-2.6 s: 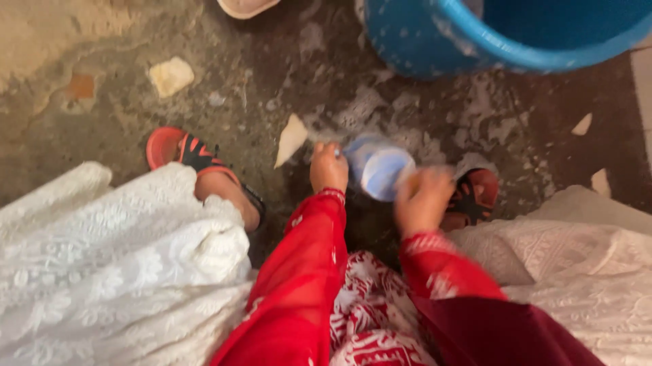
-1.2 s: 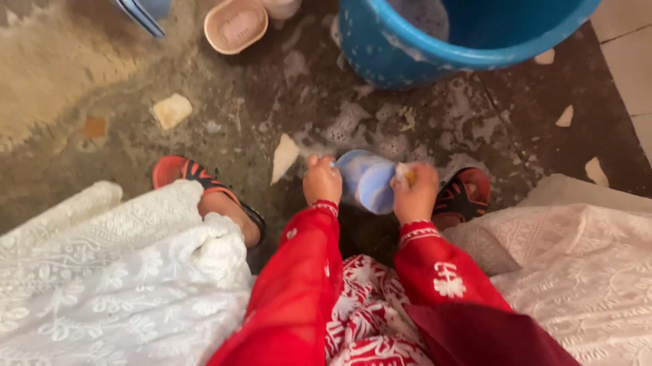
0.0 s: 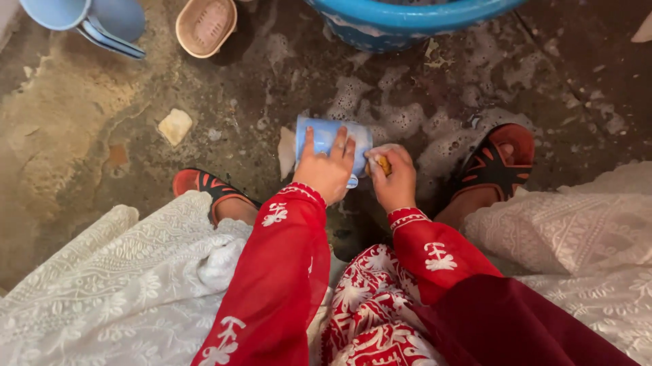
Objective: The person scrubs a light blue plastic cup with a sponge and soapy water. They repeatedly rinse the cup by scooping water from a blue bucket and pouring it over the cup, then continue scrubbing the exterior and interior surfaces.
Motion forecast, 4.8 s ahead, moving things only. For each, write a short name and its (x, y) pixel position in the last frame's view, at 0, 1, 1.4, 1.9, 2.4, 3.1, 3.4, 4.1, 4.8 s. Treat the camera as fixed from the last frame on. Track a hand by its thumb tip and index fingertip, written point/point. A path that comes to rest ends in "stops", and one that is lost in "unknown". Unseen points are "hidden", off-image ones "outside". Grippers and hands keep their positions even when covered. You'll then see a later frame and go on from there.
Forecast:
light blue plastic cup: (332, 145) (329, 144) (328, 143) (324, 144) (323, 146) (327, 148) (334, 139) (320, 151) (318, 155)
yellow scrubbing sponge: (378, 163) (380, 133) (374, 131) (366, 142) (370, 141) (369, 139) (379, 149) (361, 149) (348, 178)
left hand: (341, 169)/(349, 137) (335, 169)/(347, 143) (336, 168)/(347, 141) (343, 173)/(345, 145) (329, 174)/(345, 149) (333, 176)/(347, 151) (344, 163)/(325, 131) (306, 128)/(286, 135) (301, 119)/(290, 143)
right hand: (375, 160)/(374, 154) (379, 138)/(375, 128) (369, 132)/(367, 124) (371, 145)/(368, 134) (370, 145)/(366, 130) (371, 141)/(368, 137) (381, 136)/(378, 133) (353, 153)/(361, 139) (344, 173)/(347, 170)

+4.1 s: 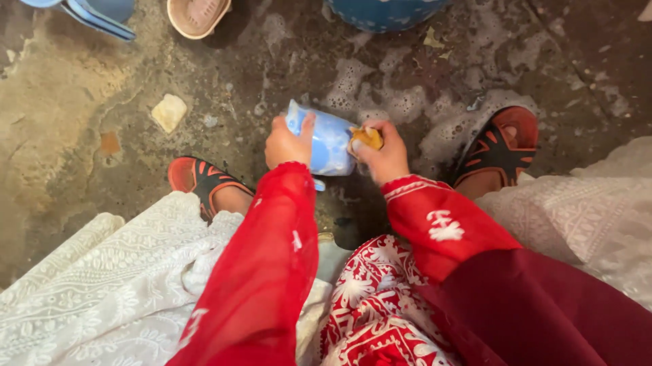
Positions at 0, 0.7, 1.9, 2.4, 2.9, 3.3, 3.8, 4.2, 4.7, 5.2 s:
light blue plastic cup: (323, 141) (321, 145) (320, 144) (321, 147) (337, 118) (326, 121) (313, 127) (310, 128) (311, 130) (311, 123)
yellow scrubbing sponge: (366, 138) (353, 169) (355, 173) (369, 166) (388, 140) (372, 140) (350, 143) (336, 163) (357, 153) (338, 158)
left hand: (309, 118)/(287, 125) (303, 108)/(293, 133) (307, 106)/(296, 130) (317, 99)/(301, 121) (324, 113)/(305, 115) (322, 102)/(293, 96) (284, 90)/(274, 113) (284, 87)/(274, 116) (290, 83)/(278, 108) (286, 83)/(273, 113)
right hand: (357, 143)/(366, 129) (349, 164)/(352, 161) (358, 176)/(353, 166) (369, 173)/(363, 159) (392, 121)/(379, 120) (365, 136)/(366, 131) (344, 144)/(351, 134) (338, 163)/(341, 159) (355, 155)/(349, 148) (334, 157)/(330, 148)

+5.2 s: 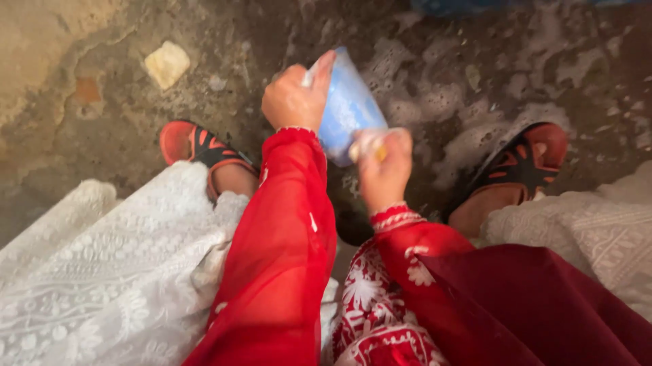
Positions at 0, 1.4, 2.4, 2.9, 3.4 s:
light blue plastic cup: (346, 107) (358, 126) (398, 135) (375, 127) (366, 88)
yellow scrubbing sponge: (371, 149) (450, 114) hidden hidden (400, 87)
left hand: (330, 58)/(305, 89) (339, 108)/(329, 80) (376, 114)/(398, 101) (355, 102)/(371, 79) (347, 91)/(321, 74)
right hand: (366, 148)/(365, 138) (475, 109)/(465, 91) (342, 143)/(345, 126) (382, 171)/(376, 159) (402, 90)/(390, 77)

